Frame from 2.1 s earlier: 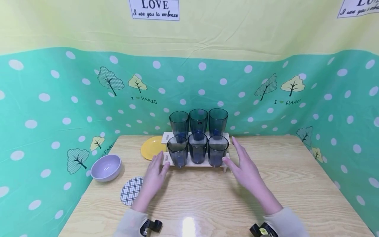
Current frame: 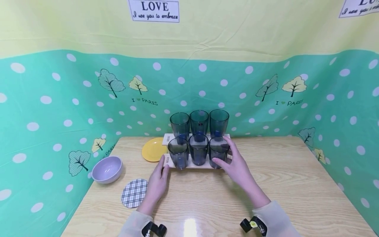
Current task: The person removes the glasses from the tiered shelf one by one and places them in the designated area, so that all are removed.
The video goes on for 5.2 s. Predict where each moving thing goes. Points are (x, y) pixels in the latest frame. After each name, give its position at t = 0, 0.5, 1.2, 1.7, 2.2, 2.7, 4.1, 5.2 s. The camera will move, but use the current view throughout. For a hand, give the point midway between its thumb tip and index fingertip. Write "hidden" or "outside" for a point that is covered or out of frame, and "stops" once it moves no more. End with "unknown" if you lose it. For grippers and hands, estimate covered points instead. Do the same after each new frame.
smoky gray glass mug: (219, 153) (218, 153) (225, 152) (238, 148) (246, 144) (249, 139) (245, 144) (245, 144)
right hand: (217, 148) (217, 149) (223, 147) (238, 142) (247, 137) (250, 133) (247, 139) (246, 139)

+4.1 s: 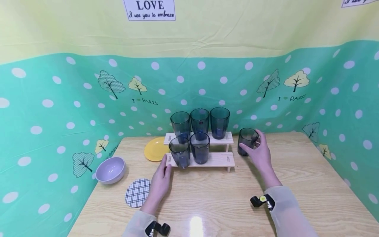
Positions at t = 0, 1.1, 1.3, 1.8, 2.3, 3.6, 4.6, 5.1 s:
right hand: (249, 136) (248, 137) (250, 135) (250, 126) (227, 130) (199, 144) stops

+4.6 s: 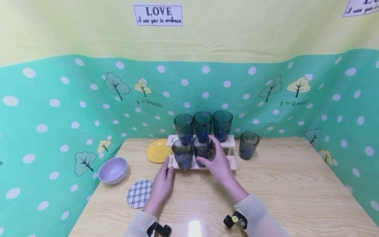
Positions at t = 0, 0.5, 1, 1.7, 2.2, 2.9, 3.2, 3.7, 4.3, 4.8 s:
smoky gray glass mug: (203, 151) (203, 151) (205, 152) (219, 156) (232, 155) (254, 147) (263, 145) (272, 144) (272, 144) (269, 146)
right hand: (201, 146) (201, 146) (204, 148) (219, 152) (232, 151) (257, 142) (266, 139) (276, 137) (275, 138) (271, 141)

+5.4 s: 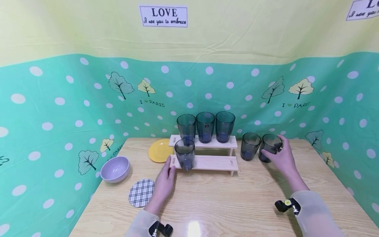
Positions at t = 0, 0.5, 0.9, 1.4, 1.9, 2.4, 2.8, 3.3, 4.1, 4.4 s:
right hand: (271, 142) (271, 143) (274, 141) (269, 134) (246, 135) (223, 140) (206, 144) (191, 148) (183, 150) (182, 150)

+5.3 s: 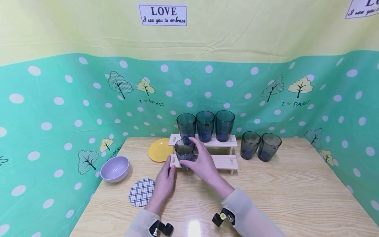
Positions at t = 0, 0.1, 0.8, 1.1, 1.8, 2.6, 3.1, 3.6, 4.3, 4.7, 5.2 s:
smoky gray glass mug: (185, 154) (185, 155) (194, 158) (203, 159) (221, 157) (253, 158) (272, 156) (288, 153) (292, 149) (290, 148) (288, 150)
right hand: (182, 149) (182, 150) (191, 154) (200, 154) (220, 153) (253, 152) (274, 150) (292, 146) (299, 141) (296, 141) (293, 143)

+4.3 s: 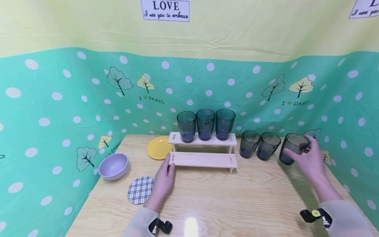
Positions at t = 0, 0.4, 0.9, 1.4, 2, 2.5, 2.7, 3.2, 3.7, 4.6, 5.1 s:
right hand: (298, 141) (296, 141) (293, 143) (291, 143) (294, 139) (287, 131) (277, 126) (251, 120) (232, 118) (224, 117) (224, 117)

